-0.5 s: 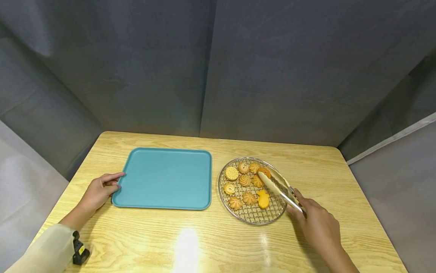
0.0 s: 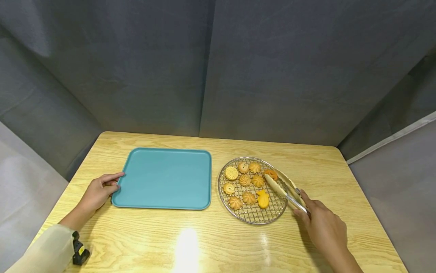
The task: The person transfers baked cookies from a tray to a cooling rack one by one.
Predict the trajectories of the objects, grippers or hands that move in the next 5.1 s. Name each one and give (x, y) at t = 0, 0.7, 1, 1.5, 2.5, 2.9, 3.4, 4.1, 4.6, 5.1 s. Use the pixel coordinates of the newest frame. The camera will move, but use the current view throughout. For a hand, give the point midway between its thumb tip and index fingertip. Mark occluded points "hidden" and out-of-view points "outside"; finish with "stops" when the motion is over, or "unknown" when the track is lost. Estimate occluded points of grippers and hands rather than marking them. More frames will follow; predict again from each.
metal tongs with cream tips: (290, 195) (292, 195) (294, 194) (302, 193) (309, 192) (308, 190) (307, 190) (308, 189) (308, 190) hidden
right hand: (301, 198) (302, 199) (304, 199) (310, 198) (317, 196) (314, 193) (315, 193) (316, 193) (318, 194) unknown

